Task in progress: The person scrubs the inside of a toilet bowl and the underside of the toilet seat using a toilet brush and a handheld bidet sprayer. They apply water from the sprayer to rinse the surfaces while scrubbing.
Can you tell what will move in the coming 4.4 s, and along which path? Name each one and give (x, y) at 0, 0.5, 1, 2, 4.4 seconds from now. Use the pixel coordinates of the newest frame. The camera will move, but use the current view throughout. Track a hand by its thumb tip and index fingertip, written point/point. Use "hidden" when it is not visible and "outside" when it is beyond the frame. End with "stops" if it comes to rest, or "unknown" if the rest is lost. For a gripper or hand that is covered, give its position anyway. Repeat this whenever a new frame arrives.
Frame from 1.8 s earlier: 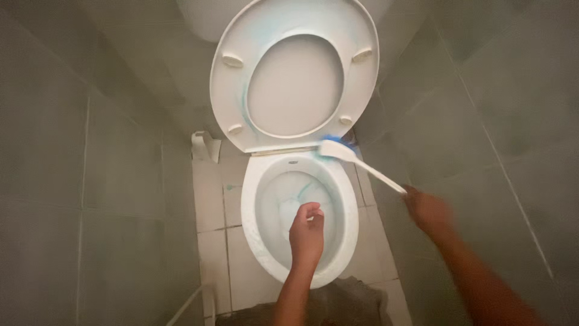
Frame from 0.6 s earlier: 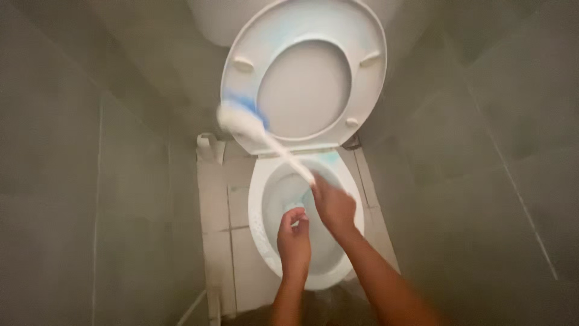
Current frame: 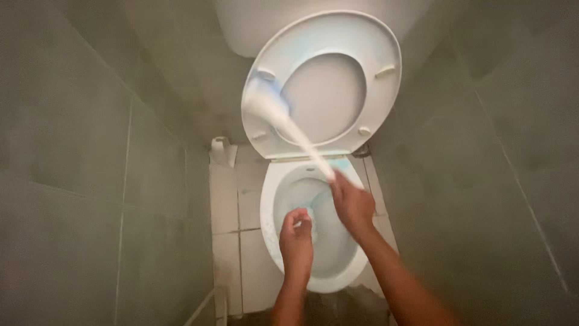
white toilet brush with blue bristles: (294, 131) (303, 111) (314, 107) (370, 194) (359, 201)
left hand: (307, 217)/(306, 212) (323, 206)/(321, 199) (338, 195)/(336, 189) (331, 225)/(328, 216) unknown
right hand: (331, 186)/(334, 175) (350, 170)/(351, 160) (355, 172)/(353, 169) (394, 236)/(397, 231) (398, 208)/(404, 208)

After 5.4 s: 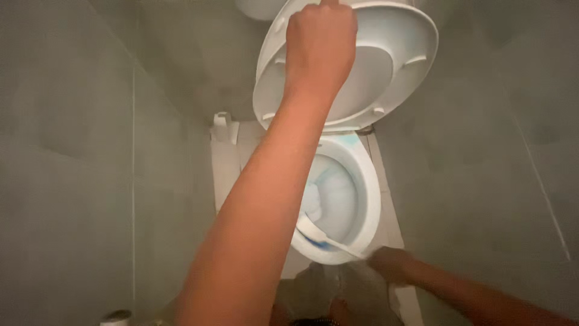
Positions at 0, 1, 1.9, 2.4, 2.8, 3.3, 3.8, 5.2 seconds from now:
white toilet brush with blue bristles: (335, 244) (305, 190) (465, 226) (393, 194) (363, 157) (332, 170) (306, 182) (336, 163)
white toilet seat ring: (351, 72) (356, 104) (326, 203) (322, 206) stops
left hand: (335, 27)/(336, 34) (343, 78)/(341, 81) (320, 285)/(354, 252) (313, 258)/(338, 242) (311, 259)/(296, 223) (321, 243)/(301, 214) (330, 229)/(318, 213) (172, 305)/outside
right hand: (369, 270)/(377, 271) (311, 229)/(313, 228) (492, 271)/(481, 274) (426, 234)/(421, 214) (382, 194)/(382, 199) (344, 208)/(344, 195) (337, 208)/(335, 199) (359, 190)/(354, 176)

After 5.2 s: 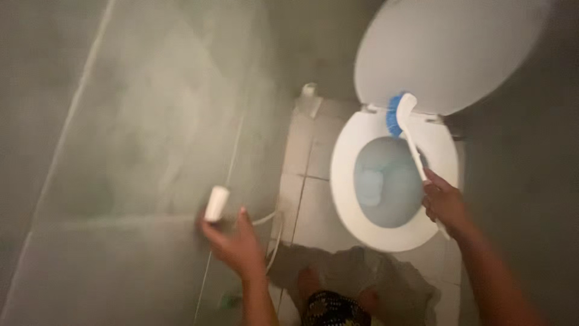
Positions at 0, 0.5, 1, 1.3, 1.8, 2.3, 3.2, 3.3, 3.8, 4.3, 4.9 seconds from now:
white toilet brush with blue bristles: (415, 156) (413, 153) (423, 129) (475, 82) (453, 122) (471, 95) (419, 147) (416, 147) (485, 149) (511, 93) (421, 72)
white handheld bidet sprayer: (216, 206) (231, 202) (350, 98) (477, 36) (483, 53) (423, 83) (412, 98) (414, 98) (447, 100) (449, 97) (417, 108)
left hand: (242, 211)/(205, 214) (247, 201)/(229, 194) (363, 118)/(346, 111) (443, 69)/(424, 73) (451, 89)/(427, 84) (403, 112)/(386, 110) (395, 123)/(379, 123) (396, 123)/(380, 121) (424, 129)/(411, 122) (425, 126)/(411, 116) (403, 138)/(386, 125)
right hand: (431, 188)/(429, 175) (426, 184)/(424, 172) (438, 180)/(439, 163) (472, 154)/(477, 133) (469, 179)/(474, 158) (470, 173)/(473, 160) (450, 195)/(448, 175) (445, 194)/(445, 176) (469, 204)/(477, 191) (477, 164)/(493, 146) (434, 144)/(441, 123)

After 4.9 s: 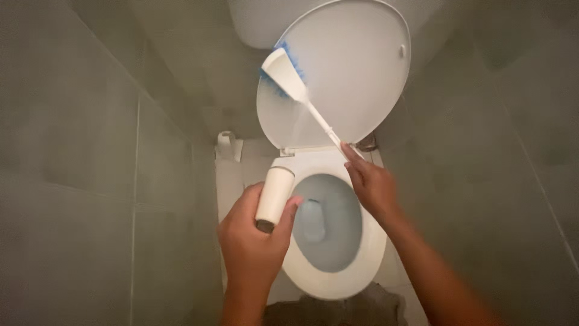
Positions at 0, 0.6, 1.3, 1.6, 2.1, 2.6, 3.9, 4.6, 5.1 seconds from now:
white toilet brush with blue bristles: (311, 109) (331, 191) (318, 208) (330, 191) (294, 230) (323, 179) (326, 167) (327, 167) (320, 166)
white handheld bidet sprayer: (273, 199) (275, 233) (278, 233) (266, 219) (254, 239) (248, 249) (275, 234) (279, 180) (277, 194)
left hand: (296, 201)/(277, 192) (296, 236)/(277, 226) (288, 240)/(277, 235) (276, 233)/(265, 227) (268, 247)/(257, 243) (261, 252)/(252, 246) (285, 240)/(275, 234) (287, 195)/(273, 198) (293, 202)/(275, 206)
right hand: (347, 171)/(345, 149) (346, 227)/(345, 213) (350, 235)/(346, 222) (347, 237)/(344, 230) (336, 245)/(332, 233) (346, 214)/(345, 203) (366, 185)/(362, 173) (374, 194)/(364, 181) (365, 195)/(356, 181)

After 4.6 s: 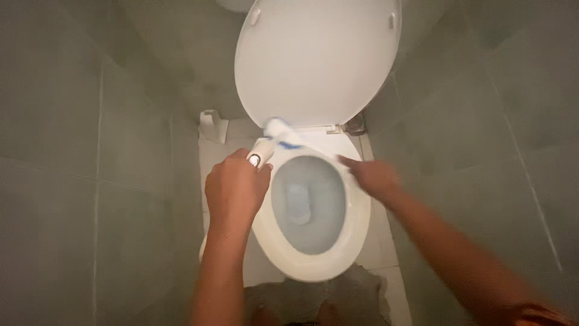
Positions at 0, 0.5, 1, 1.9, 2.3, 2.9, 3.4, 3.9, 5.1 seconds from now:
white toilet brush with blue bristles: (312, 148) (305, 147) (297, 144) (329, 154) (368, 153) (370, 210) (375, 190) (361, 238) (367, 247)
white handheld bidet sprayer: (261, 154) (258, 168) (265, 185) (286, 202) (285, 205) (325, 222) (340, 231) (337, 236) (329, 273)
left hand: (269, 169)/(254, 173) (275, 177)/(256, 181) (283, 193)/(266, 198) (301, 208)/(285, 210) (303, 211)/(286, 213) (337, 231)/(318, 231) (349, 242)/(331, 241) (345, 245)/(330, 243) (338, 283)/(323, 278)
right hand: (358, 176)/(349, 163) (349, 176)/(341, 163) (343, 169)/(333, 157) (366, 177)/(357, 166) (400, 185)/(393, 169) (419, 243)/(408, 225) (423, 252)/(420, 245) (416, 254)/(405, 240) (416, 284)/(411, 280)

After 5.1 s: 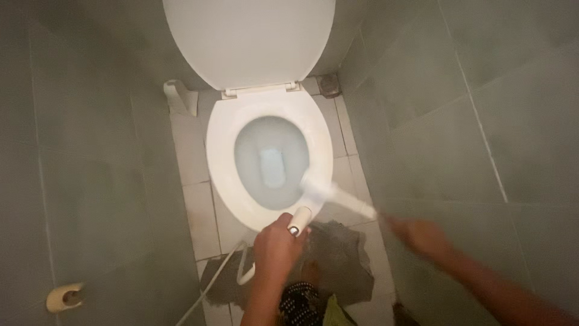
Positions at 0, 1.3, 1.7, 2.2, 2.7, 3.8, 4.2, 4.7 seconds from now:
white toilet brush with blue bristles: (345, 199) (316, 227) (326, 225) (324, 234) (347, 229) (284, 200) (260, 188) (255, 144)
white handheld bidet sprayer: (299, 222) (275, 248) (272, 240) (277, 230) (226, 243) (208, 220) (207, 213) (205, 209)
left hand: (308, 230)/(295, 228) (284, 257)/(271, 252) (276, 250)/(266, 245) (273, 242)/(266, 237) (237, 250)/(228, 251) (219, 224)/(212, 232) (217, 217)/(209, 223) (214, 210)/(206, 216)
right hand: (391, 227)/(389, 225) (344, 265)/(337, 245) (348, 251)/(345, 233) (351, 275)/(349, 256) (390, 260)/(381, 243) (327, 205)/(312, 193) (305, 176)/(288, 162) (308, 160)/(284, 150)

